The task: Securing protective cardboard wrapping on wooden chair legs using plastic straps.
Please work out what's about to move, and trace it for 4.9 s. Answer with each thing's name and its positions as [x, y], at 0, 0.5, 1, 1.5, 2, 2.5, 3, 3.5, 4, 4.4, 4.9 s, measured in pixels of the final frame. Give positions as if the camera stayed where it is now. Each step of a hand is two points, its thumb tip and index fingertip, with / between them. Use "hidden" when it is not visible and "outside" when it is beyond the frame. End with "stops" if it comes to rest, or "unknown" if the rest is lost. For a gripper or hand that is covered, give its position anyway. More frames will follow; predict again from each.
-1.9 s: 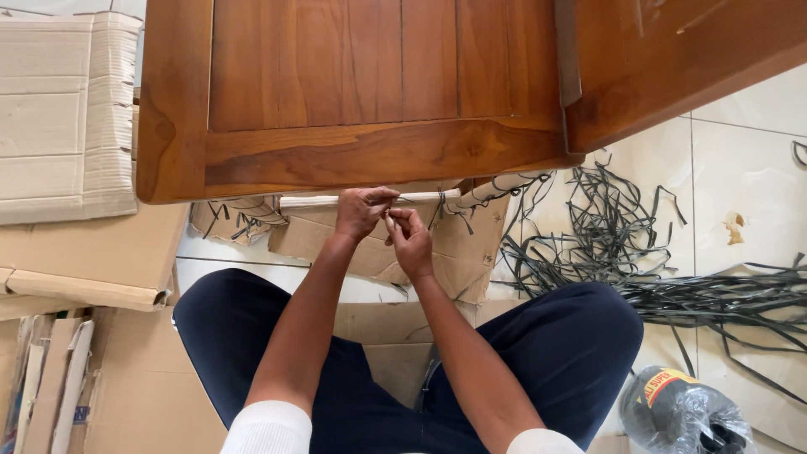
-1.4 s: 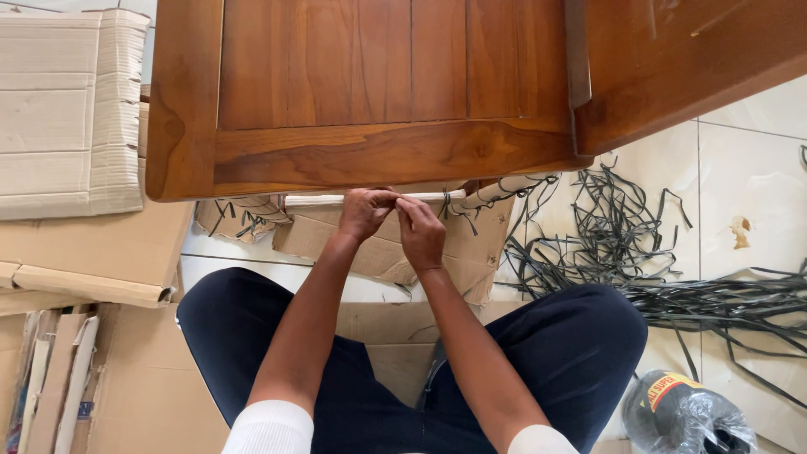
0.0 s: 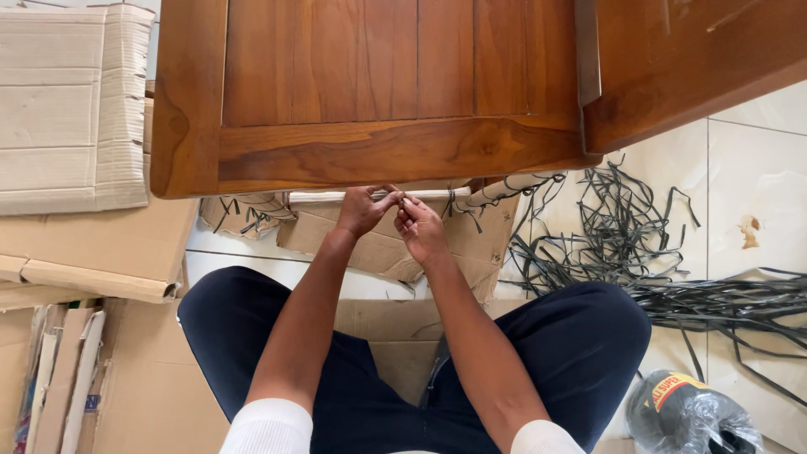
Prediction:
right hand: [409, 202]/[404, 194] [404, 208]/[406, 209] [411, 205]/[407, 207] [398, 198]/[401, 192] [401, 195]/[403, 194] [402, 194]/[406, 190] [401, 197]/[402, 195] [401, 198]/[399, 196] [400, 201]/[400, 202] [401, 208]/[402, 212] [404, 220]/[405, 223]

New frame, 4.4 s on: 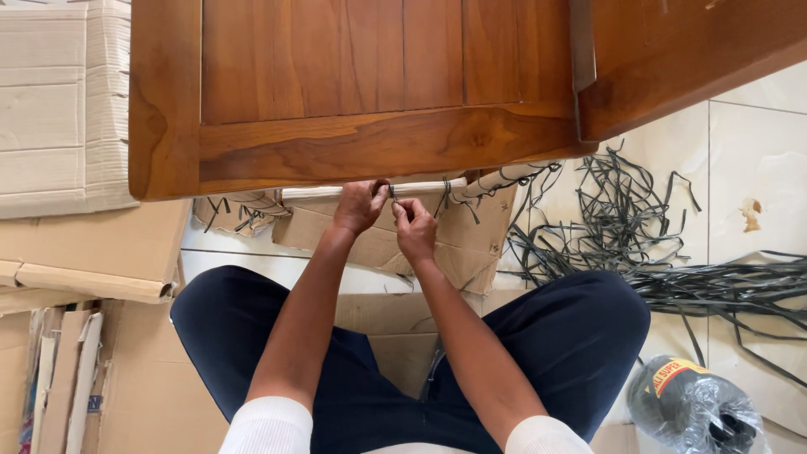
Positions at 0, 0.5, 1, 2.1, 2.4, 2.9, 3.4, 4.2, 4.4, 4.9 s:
black plastic strap: [392, 194] [392, 199] [375, 181] stops
black plastic strap: hidden hidden hidden hidden [561, 233] [440, 254] [414, 242] [347, 238] [341, 226] [329, 225]
left hand: [387, 186]/[387, 184] [387, 186]/[388, 183] [440, 219]/[437, 204] [457, 291]/[464, 275] [465, 283]/[471, 268] [445, 226]/[441, 221] [409, 241]/[409, 239] [302, 190]/[300, 177] [311, 170]/[310, 159] [321, 166]/[319, 174]
right hand: [396, 203]/[397, 206] [399, 215]/[401, 218] [450, 235]/[453, 235] [576, 251]/[590, 249] [562, 244]/[569, 235] [444, 258]/[444, 254] [422, 219]/[416, 221] [340, 204]/[337, 200] [337, 195]/[335, 190] [326, 193]/[325, 189]

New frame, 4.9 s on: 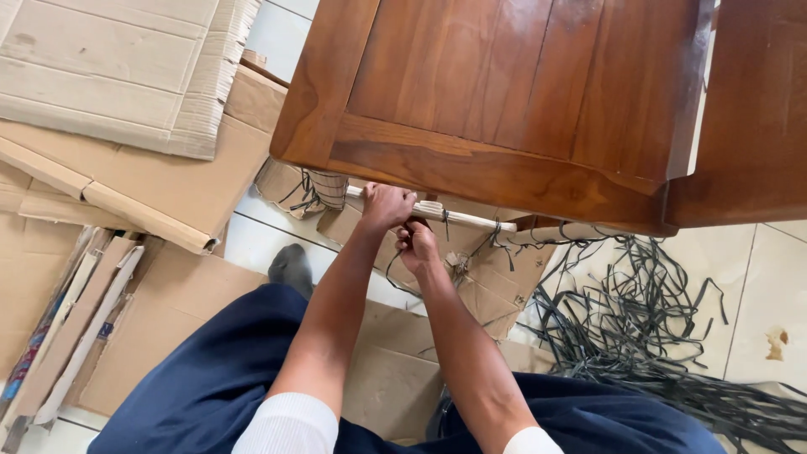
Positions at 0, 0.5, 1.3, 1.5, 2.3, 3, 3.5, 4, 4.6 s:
black plastic strap: [401, 250] [414, 218] [414, 197] [416, 208] [413, 214] [427, 204] [421, 209] stops
left hand: [415, 195]/[407, 200] [419, 197]/[413, 193] [413, 197]/[413, 194] [414, 193]/[413, 200] [417, 193]/[418, 199] [419, 208]/[422, 206] [419, 206]/[419, 205] [416, 201]/[415, 199] [416, 195]/[409, 202]
right hand: [407, 219]/[407, 215] [420, 230]/[414, 234] [446, 179]/[426, 184] [438, 213]/[423, 217] [409, 223]/[407, 223] [417, 215]/[417, 210] [426, 204]/[433, 204] [421, 208]/[416, 214] [428, 205]/[424, 209]

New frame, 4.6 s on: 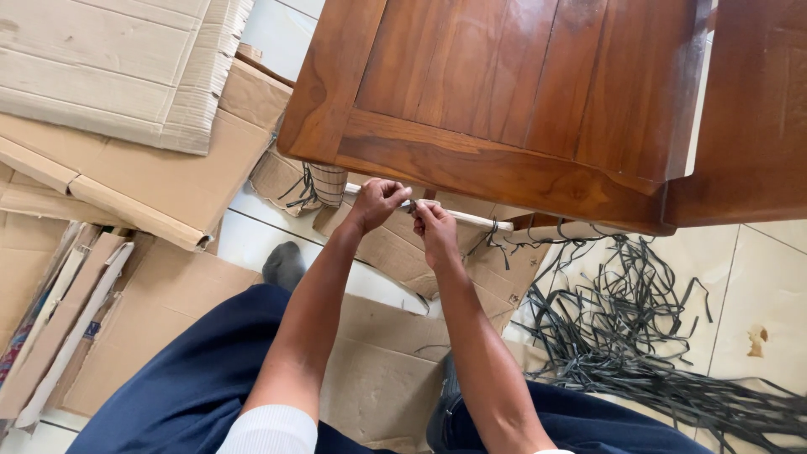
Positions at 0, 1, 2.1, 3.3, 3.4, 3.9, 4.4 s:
right hand: [420, 203]/[416, 207] [422, 213]/[416, 210] [417, 200]/[419, 203] [413, 207]/[411, 204] [411, 207]/[409, 205] [415, 208]/[413, 207] [410, 219]/[409, 218]

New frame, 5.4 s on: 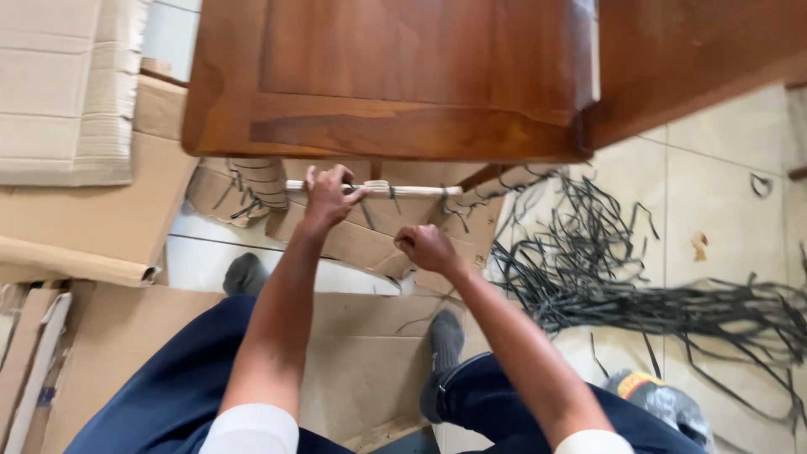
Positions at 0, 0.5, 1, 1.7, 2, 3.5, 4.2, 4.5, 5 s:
black plastic strap: hidden hidden hidden [550, 231] [554, 212] [365, 260] [343, 229] [345, 226] [330, 216]
left hand: [372, 188]/[350, 180] [403, 208]/[403, 185] [470, 293]/[483, 280] [443, 309]/[445, 299] [454, 280]/[454, 272] [327, 200]/[327, 195] [343, 179]/[332, 160] [338, 182]/[333, 178] [320, 199]/[320, 198]
right hand: [397, 243]/[398, 241] [550, 220]/[552, 221] [570, 252]/[565, 251] [552, 248]/[547, 235] [559, 221]/[555, 213] [345, 239]/[343, 244] [331, 207]/[331, 208] [334, 211]/[332, 212] [332, 220]/[326, 216]

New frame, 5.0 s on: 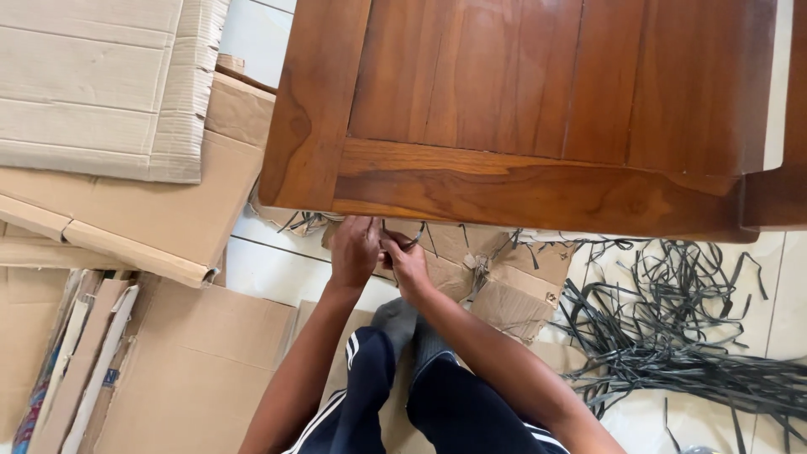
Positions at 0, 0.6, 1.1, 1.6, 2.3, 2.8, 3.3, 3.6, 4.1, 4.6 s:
black plastic strap: [385, 237] [367, 227] [369, 226] [376, 230] [381, 216] [389, 216] [387, 213] [385, 213] [383, 212] [377, 215]
left hand: [378, 221]/[379, 219] [363, 233]/[365, 232] [370, 235]/[373, 235] [371, 241]/[368, 227] [383, 226]/[380, 226] [376, 227]/[384, 209] [377, 218]/[378, 205] [379, 218]/[379, 203] [377, 221]/[374, 209] [365, 220]/[361, 220]
right hand: [385, 239]/[378, 233] [372, 246]/[364, 245] [382, 250]/[375, 251] [386, 212]/[384, 215] [387, 221]/[379, 215] [389, 218]/[385, 218] [393, 214]/[396, 213] [389, 215]/[388, 210] [389, 215]/[384, 216] [387, 222]/[392, 219]

